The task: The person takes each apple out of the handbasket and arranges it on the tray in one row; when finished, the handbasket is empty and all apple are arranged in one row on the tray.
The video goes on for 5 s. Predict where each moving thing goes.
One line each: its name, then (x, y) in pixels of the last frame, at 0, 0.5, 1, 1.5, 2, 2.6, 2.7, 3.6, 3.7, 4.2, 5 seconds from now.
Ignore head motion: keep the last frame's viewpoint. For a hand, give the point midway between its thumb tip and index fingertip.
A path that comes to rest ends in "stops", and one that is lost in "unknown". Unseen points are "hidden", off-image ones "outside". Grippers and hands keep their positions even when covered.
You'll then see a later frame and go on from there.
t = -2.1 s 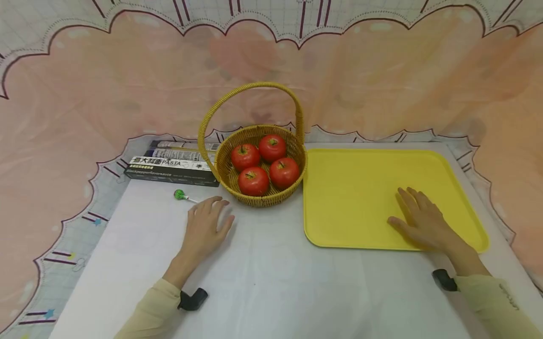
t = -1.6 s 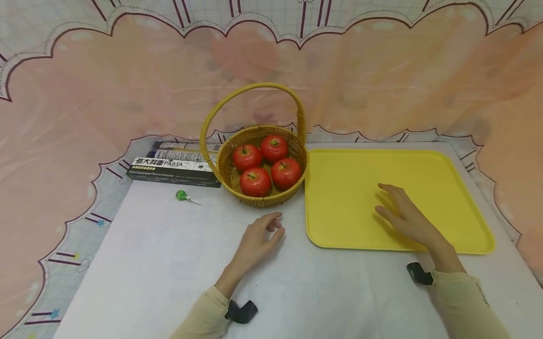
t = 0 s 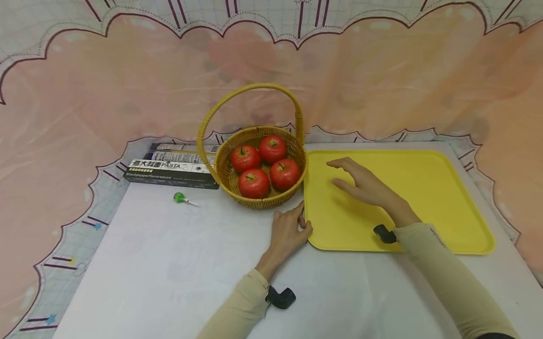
red apple: (285, 174) (285, 174) (285, 174) (283, 176) (283, 176) (283, 169) (284, 167) (298, 159) (300, 158) (309, 156) (323, 158)
right hand: (324, 173) (291, 164) (275, 167) (273, 174) (272, 175) (272, 169) (273, 166) (289, 158) (291, 157) (299, 154) (312, 156)

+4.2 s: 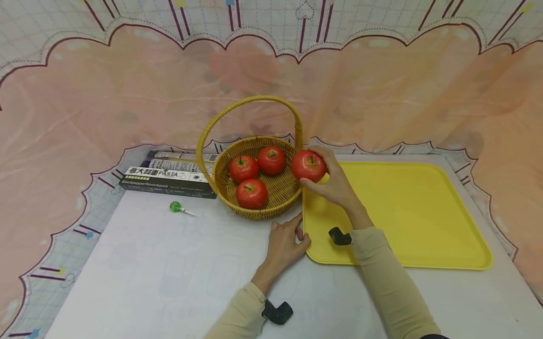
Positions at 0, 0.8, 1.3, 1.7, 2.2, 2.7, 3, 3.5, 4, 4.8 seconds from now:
red apple: (309, 167) (323, 169) (328, 172) (332, 174) (334, 178) (334, 180) stops
right hand: (298, 165) (312, 167) (317, 171) (320, 171) (323, 175) stops

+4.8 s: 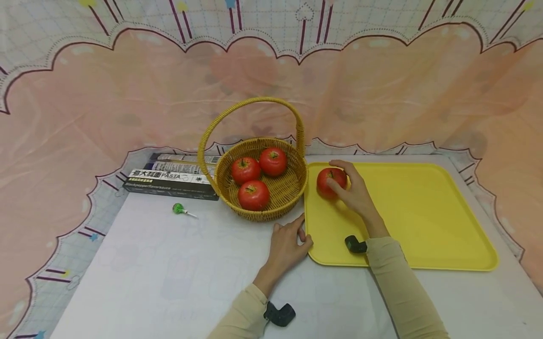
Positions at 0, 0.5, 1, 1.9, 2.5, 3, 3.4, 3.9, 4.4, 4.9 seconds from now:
right hand: (323, 173) (317, 171) (308, 171) (287, 170) (277, 170) (272, 171) (268, 169) (265, 174) (263, 171) (261, 171)

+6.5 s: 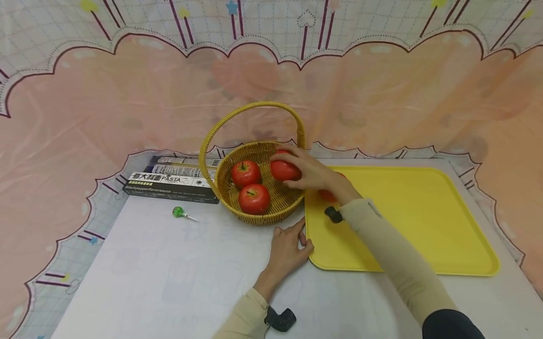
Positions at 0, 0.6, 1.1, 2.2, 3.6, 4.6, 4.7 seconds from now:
red apple: (285, 167) (296, 166) (311, 167) (338, 174) (363, 178) (364, 184) (364, 184)
right hand: (272, 172) (283, 171) (298, 169) (327, 175) (352, 177) (351, 182) (351, 182)

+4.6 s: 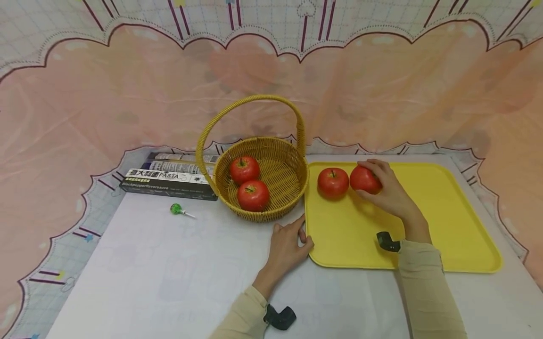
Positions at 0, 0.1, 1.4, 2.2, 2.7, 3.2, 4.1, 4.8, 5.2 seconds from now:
right hand: (352, 178) (352, 179) (349, 183) (352, 179) (347, 174) (320, 177) (287, 181) (264, 190) (250, 196)

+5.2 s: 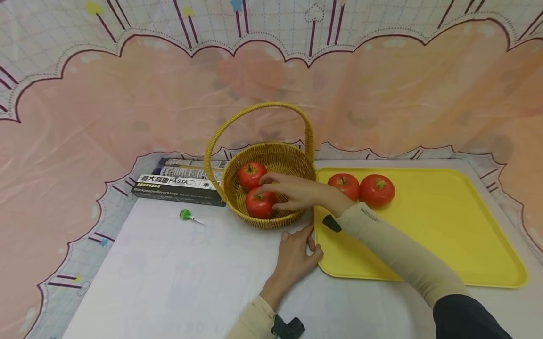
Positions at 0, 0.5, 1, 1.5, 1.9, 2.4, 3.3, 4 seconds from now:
red apple: (260, 203) (261, 203) (261, 203) (262, 204) (264, 197) (271, 186) (299, 181) (317, 188)
right hand: (258, 202) (251, 206) (250, 208) (251, 207) (253, 200) (261, 188) (290, 183) (309, 190)

